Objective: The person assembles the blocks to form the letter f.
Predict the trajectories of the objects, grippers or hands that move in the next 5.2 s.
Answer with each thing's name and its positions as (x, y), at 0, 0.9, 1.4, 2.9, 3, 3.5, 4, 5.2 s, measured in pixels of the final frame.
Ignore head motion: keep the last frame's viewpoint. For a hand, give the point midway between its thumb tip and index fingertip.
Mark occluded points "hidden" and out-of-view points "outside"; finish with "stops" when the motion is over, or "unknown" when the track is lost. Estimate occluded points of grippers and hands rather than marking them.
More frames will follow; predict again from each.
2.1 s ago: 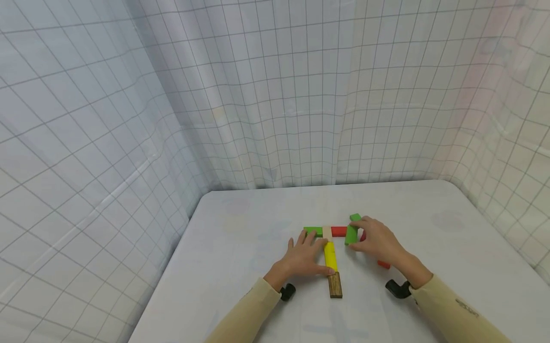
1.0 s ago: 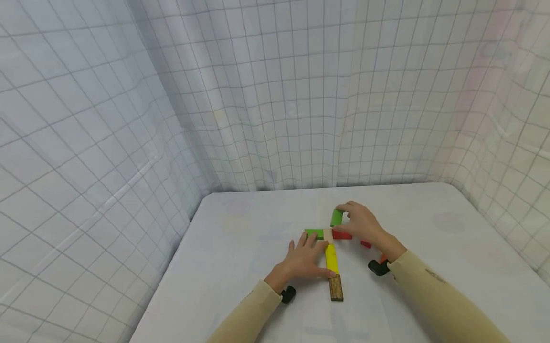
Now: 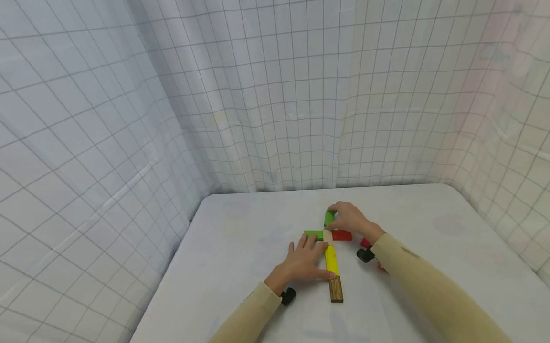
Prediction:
long orange block: (382, 268) (382, 268) (382, 268) (382, 268) (382, 268) (382, 268) (382, 268) (387, 257)
right hand: (318, 220) (316, 222) (316, 222) (327, 214) (330, 215) (344, 223) (356, 237) (371, 261)

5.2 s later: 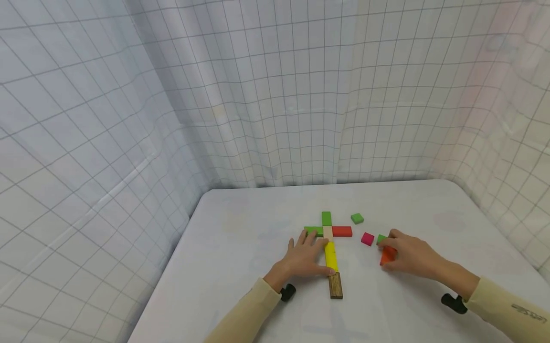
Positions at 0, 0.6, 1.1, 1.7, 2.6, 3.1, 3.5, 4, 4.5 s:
long orange block: (388, 256) (387, 257) (386, 255) (378, 240) (357, 218) (346, 206) (341, 202) (338, 203) (338, 206)
right hand: (371, 258) (372, 261) (371, 259) (363, 242) (345, 220) (333, 208) (330, 204) (328, 205) (328, 209)

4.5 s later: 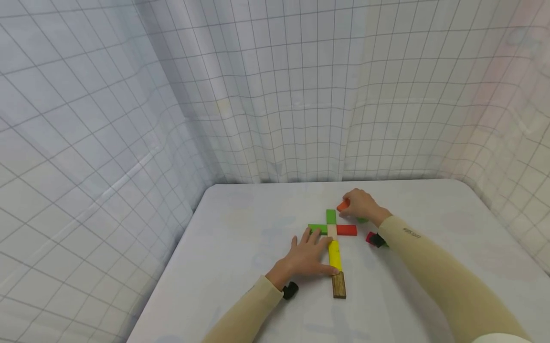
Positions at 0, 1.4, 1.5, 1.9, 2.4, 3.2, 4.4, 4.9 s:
right hand: (333, 207) (328, 204) (327, 204) (327, 204) (326, 204) (334, 198) (348, 217) (349, 218)

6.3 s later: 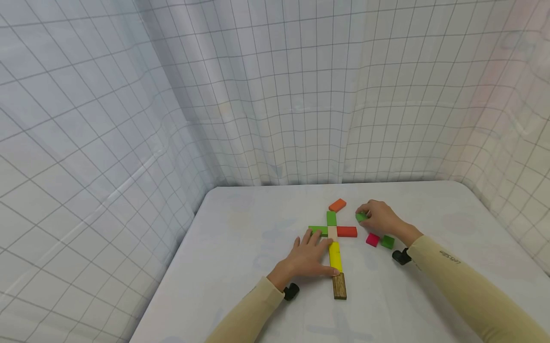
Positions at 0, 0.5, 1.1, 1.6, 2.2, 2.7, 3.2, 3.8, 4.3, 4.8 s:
small green square block: (362, 217) (361, 213) (358, 208) (356, 206) (353, 203) stops
right hand: (349, 219) (348, 215) (346, 208) (345, 206) (345, 202) (343, 201) (342, 201) (344, 200) (347, 203) (353, 212)

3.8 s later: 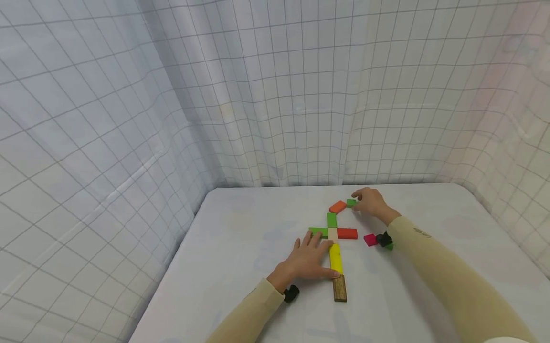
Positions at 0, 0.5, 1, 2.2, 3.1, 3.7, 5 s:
small magenta square block: (370, 240) (370, 240) (370, 240) (370, 239) (371, 236) (374, 226) (367, 209)
right hand: (344, 202) (348, 205) (353, 214) (358, 242) (358, 238) (362, 229) (355, 211)

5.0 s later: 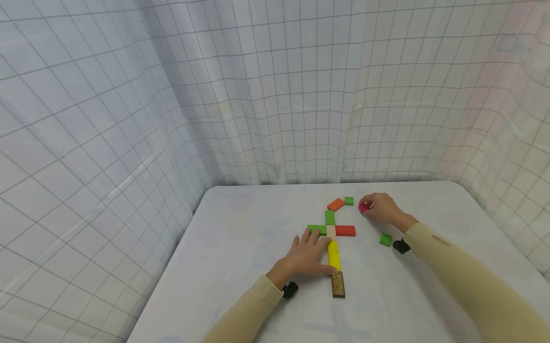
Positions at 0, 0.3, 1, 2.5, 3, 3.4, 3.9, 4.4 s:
right hand: (352, 209) (351, 208) (349, 207) (356, 204) (365, 209) (372, 218) (373, 232) (374, 241)

